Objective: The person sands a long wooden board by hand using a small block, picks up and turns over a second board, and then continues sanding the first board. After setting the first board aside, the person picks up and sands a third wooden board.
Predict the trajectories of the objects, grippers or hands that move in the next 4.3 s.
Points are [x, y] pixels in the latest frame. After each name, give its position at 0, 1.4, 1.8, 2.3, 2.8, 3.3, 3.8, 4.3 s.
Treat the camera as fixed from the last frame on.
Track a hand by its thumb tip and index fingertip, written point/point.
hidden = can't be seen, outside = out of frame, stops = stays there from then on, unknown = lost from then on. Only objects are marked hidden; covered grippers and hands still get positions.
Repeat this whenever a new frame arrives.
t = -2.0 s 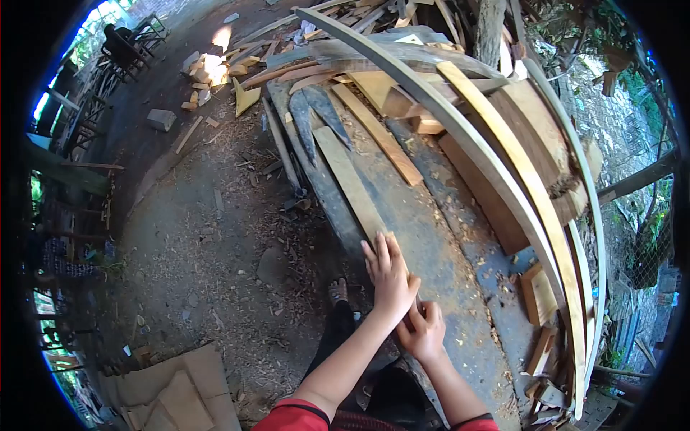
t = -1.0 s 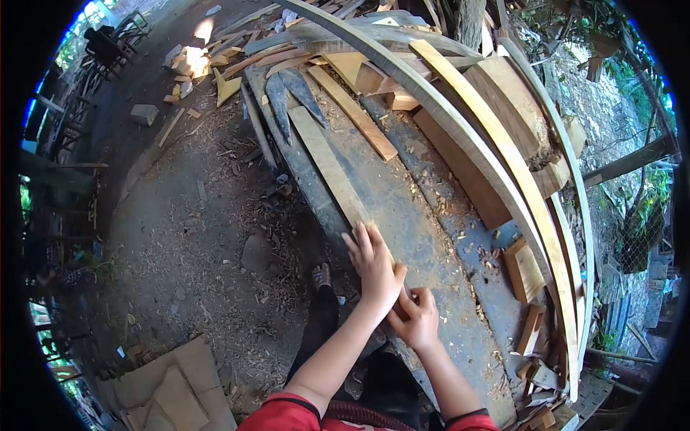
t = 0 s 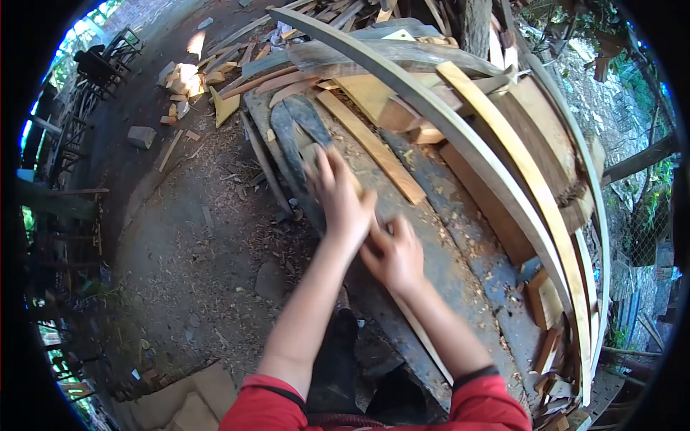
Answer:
long flat wooden board: [403, 306] [403, 306] [403, 306] [403, 306] [403, 306] [403, 306] [408, 313] [464, 400]
wooden sanding block with dark sandpaper: [367, 221] [368, 258] [435, 373] [315, 173] [402, 199] [456, 248] stops
left hand: [365, 189]/[333, 150] [365, 220]/[330, 182] [437, 347]/[414, 322] [322, 149]/[292, 118] [264, 213]/[258, 199] [307, 273]/[309, 261] [259, 294]/[262, 277] [264, 243]/[298, 247]
right hand: [366, 248]/[370, 219] [370, 281]/[372, 254] [428, 385]/[435, 371] [313, 193]/[320, 177] [407, 234]/[419, 208] [425, 308]/[434, 292] [410, 332]/[428, 316] [448, 370]/[478, 342]

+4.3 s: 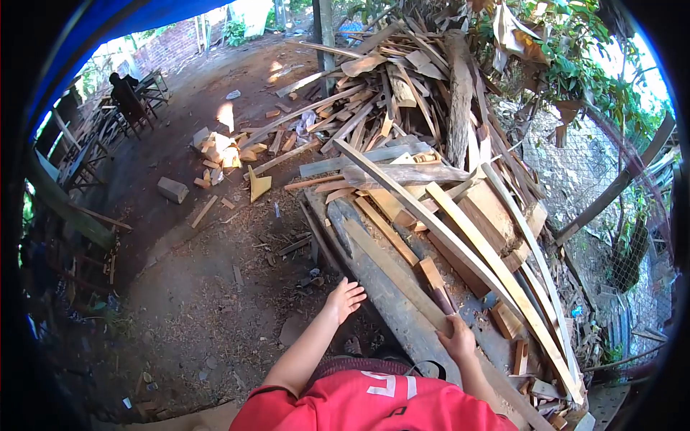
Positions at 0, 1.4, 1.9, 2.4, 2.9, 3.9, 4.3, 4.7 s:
long flat wooden board: [443, 323] hidden [451, 304] [457, 314] [426, 301] [431, 303] [430, 302] [432, 311]

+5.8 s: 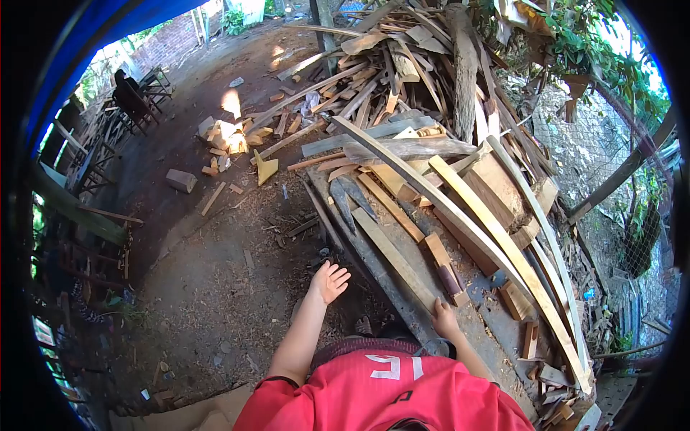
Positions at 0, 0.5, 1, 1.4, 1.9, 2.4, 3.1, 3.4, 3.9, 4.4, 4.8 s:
long flat wooden board: [430, 303] [430, 301] [403, 279] stops
wooden sanding block with dark sandpaper: [445, 269] [445, 269] [445, 269] [446, 271] [457, 314] [478, 303] [361, 199] [441, 254] [363, 204] [383, 209] [413, 247]
right hand: [433, 319]/[438, 299] [429, 318]/[435, 299] [447, 294]/[465, 268] [446, 293]/[462, 272] [442, 311]/[452, 293] [445, 337]/[447, 320] [358, 222]/[363, 204] [421, 306]/[435, 287] [379, 252]/[386, 236] [395, 256]/[405, 239] [432, 321]/[443, 304]

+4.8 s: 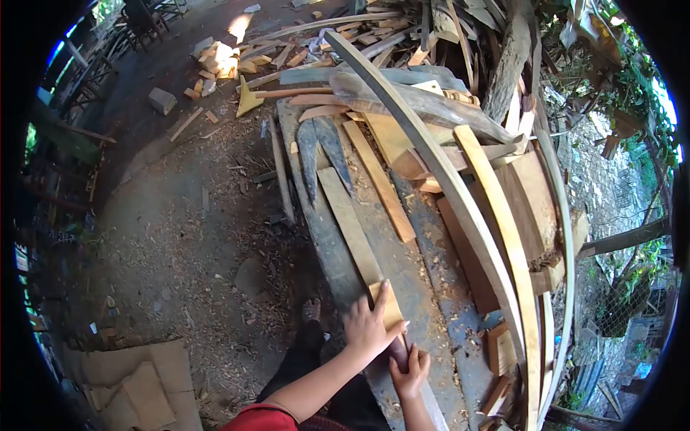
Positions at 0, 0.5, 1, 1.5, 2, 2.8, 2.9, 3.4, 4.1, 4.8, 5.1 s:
wooden sanding block with dark sandpaper: [394, 329] [322, 153] [408, 360] [325, 164] [383, 323] [322, 149] [320, 146] [410, 378] [322, 151] [406, 361] [350, 222]
left hand: [403, 323]/[380, 281] [328, 136]/[307, 108] [418, 341]/[408, 314] [326, 140]/[311, 118] [395, 306]/[380, 276] [328, 128]/[318, 99] [327, 124]/[314, 92] [420, 359]/[418, 335] [326, 127]/[311, 94] [417, 346]/[417, 321] [352, 193]/[340, 158]
right hand: [391, 358]/[413, 342] [319, 173]/[338, 153] [397, 377]/[419, 363] [324, 180]/[339, 160] [379, 352]/[400, 329] [319, 166]/[336, 144] [319, 168]/[335, 143] [404, 395]/[422, 377] [318, 172]/[332, 146] [401, 381]/[418, 362] [349, 243]/[358, 216]

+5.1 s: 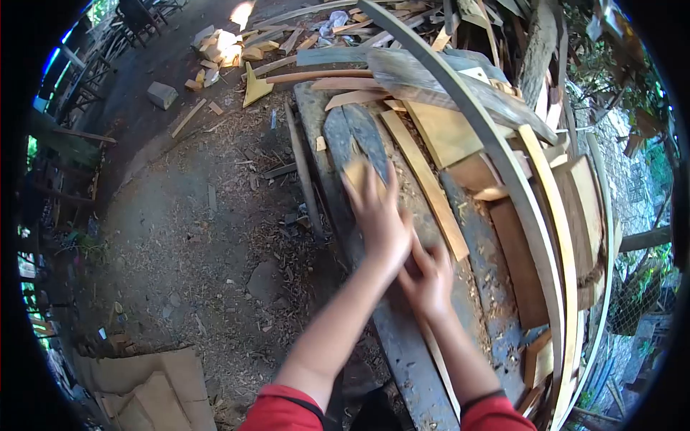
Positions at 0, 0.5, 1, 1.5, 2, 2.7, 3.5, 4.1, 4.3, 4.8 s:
wooden sanding block with dark sandpaper: [400, 242] [421, 297] [443, 384] [348, 156] [451, 399] [357, 161] [444, 361] [381, 215] [430, 350] [445, 368]
left hand: [402, 205]/[390, 161] [430, 257]/[424, 212] [454, 365]/[454, 341] [359, 129]/[339, 81] [462, 380]/[471, 358] [366, 134]/[351, 91] [456, 344]/[452, 313] [388, 183]/[366, 129] [440, 325]/[427, 294] [455, 349]/[456, 322]
right hand: [399, 268]/[411, 236] [421, 322]/[433, 293] [432, 399]/[446, 383] [353, 190]/[366, 156] [440, 414]/[455, 398] [363, 186]/[373, 157] [436, 381]/[451, 364] [381, 246]/[392, 215] [425, 370]/[435, 352] [438, 387]/[450, 369]

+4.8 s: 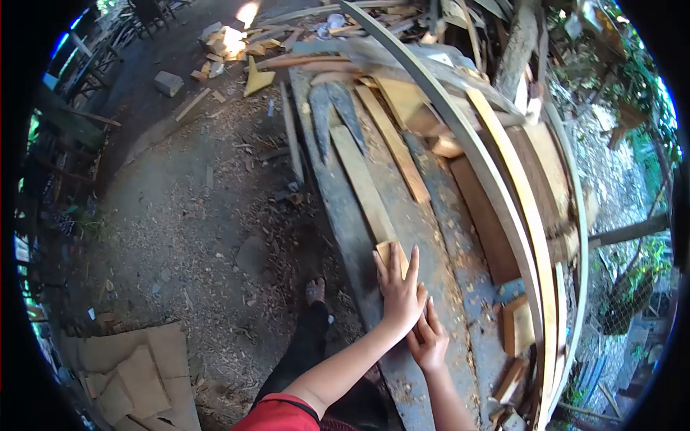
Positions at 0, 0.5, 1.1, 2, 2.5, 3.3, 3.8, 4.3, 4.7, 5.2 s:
wooden sanding block with dark sandpaper: [411, 304] [332, 123] [427, 354] [373, 184] [427, 336] [373, 166] [420, 332] [336, 128] [387, 278] [405, 305]
left hand: [419, 283]/[415, 246] [339, 104]/[318, 70] [439, 335]/[427, 305] [379, 160]/[368, 115] [438, 319]/[441, 286] [377, 140]/[367, 95] [430, 312]/[424, 276] [343, 108]/[322, 76] [393, 251]/[371, 206] [416, 288]/[406, 249]
right hand: [407, 330]/[416, 309] [332, 144]/[339, 119] [423, 374]/[434, 355] [376, 213]/[383, 181] [420, 359]/[440, 336] [372, 189]/[387, 157] [414, 353]/[431, 331] [335, 144]/[347, 119] [386, 301]/[400, 272] [401, 333]/[417, 308]

